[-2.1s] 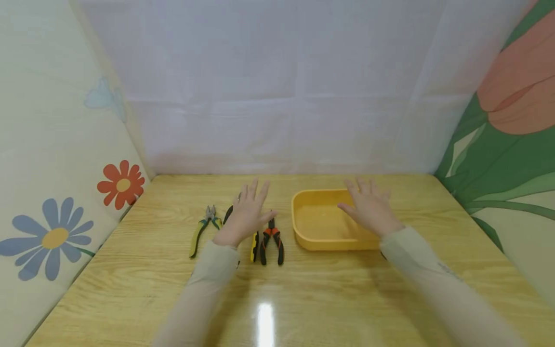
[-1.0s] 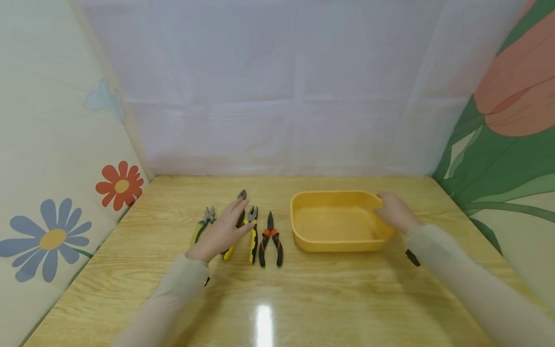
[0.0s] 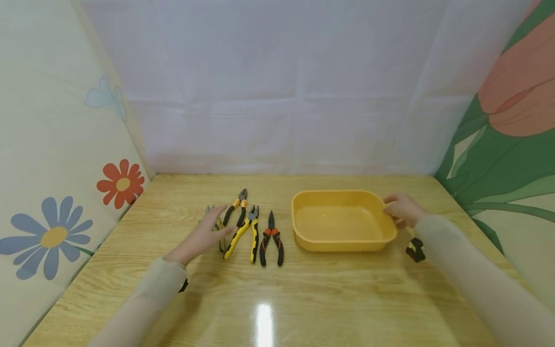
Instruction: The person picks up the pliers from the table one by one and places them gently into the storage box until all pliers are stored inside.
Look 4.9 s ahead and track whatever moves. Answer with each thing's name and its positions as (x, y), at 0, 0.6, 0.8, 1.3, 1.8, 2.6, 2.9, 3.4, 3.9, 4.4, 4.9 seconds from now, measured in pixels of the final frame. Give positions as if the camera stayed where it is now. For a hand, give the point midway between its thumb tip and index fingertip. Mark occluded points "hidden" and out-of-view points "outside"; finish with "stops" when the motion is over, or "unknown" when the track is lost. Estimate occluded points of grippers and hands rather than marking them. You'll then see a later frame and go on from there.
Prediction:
left hand: (232, 216) (220, 221) (220, 225) (220, 229) (218, 231) (217, 231) (217, 230) (216, 230) (219, 227) (216, 227) (221, 229)

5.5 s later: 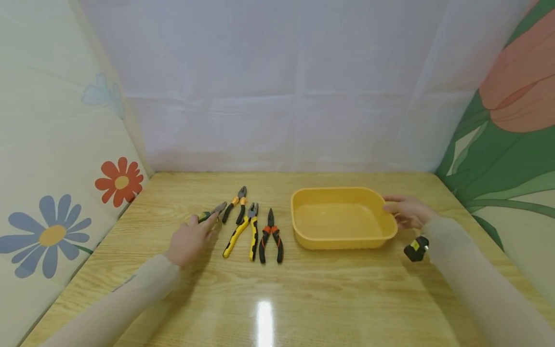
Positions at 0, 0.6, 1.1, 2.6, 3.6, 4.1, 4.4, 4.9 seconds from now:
green and yellow handled pliers: (209, 215) (211, 215) (216, 214) (235, 208) (250, 204) (262, 207) (264, 204) (271, 202)
left hand: (220, 224) (219, 224) (225, 224) (242, 219) (259, 214) (270, 218) (273, 216) (279, 215)

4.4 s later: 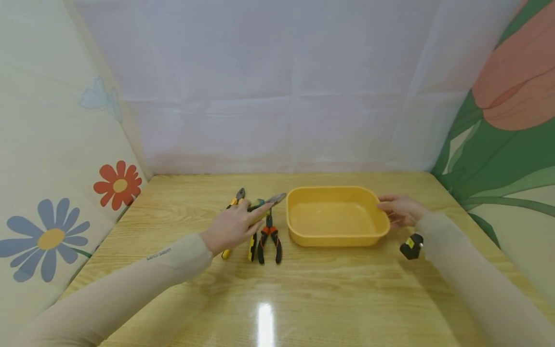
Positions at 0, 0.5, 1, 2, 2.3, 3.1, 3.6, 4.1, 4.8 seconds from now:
green and yellow handled pliers: (263, 204) (269, 202) (278, 201) (299, 206) (302, 204) (313, 204) (322, 205) (331, 204) (337, 207)
left hand: (272, 216) (277, 215) (285, 212) (305, 217) (309, 216) (321, 214) (331, 216) (340, 215) (346, 217)

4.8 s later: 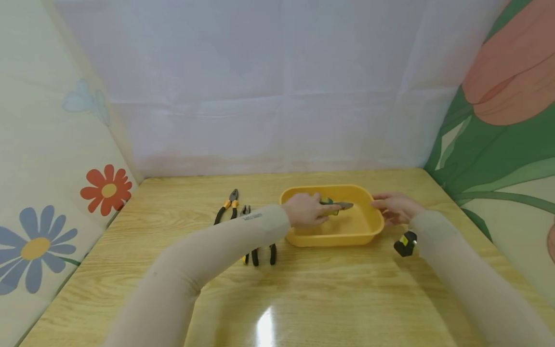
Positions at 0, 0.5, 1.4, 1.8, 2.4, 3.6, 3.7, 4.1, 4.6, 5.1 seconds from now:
green and yellow handled pliers: (331, 206) (334, 208) (335, 213) (335, 216) (335, 219) (329, 221) stops
left hand: (340, 216) (344, 217) (345, 223) (342, 229) (337, 223) (321, 218) (320, 218) (312, 218) (303, 219) (293, 220)

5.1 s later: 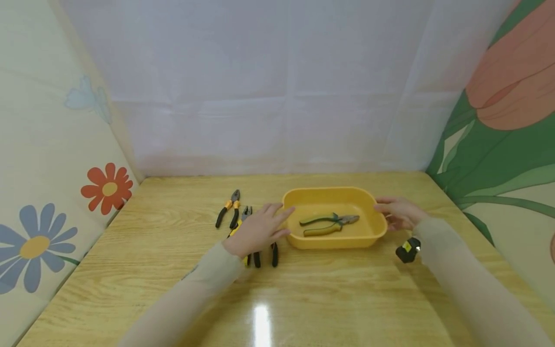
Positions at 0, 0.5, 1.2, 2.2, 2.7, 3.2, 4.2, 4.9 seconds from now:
left hand: (296, 221) (290, 220) (275, 223) (254, 215) (243, 214) (239, 212) stops

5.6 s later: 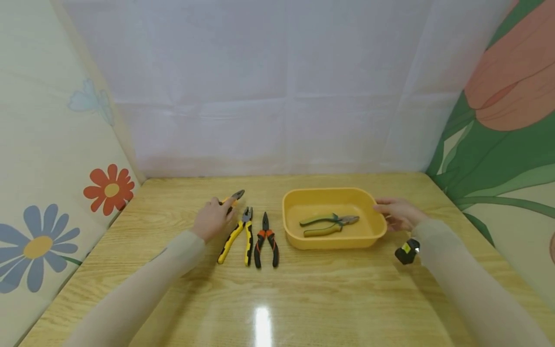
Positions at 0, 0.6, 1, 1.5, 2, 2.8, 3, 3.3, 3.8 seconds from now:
black handled pliers with yellow-orange collars: (229, 201) (233, 200) (238, 201) (246, 206) (255, 208) (270, 207) (274, 207) (280, 207) (287, 207)
left hand: (239, 207) (243, 207) (247, 209) (255, 213) (263, 216) (278, 216) (282, 216) (289, 216) (296, 214)

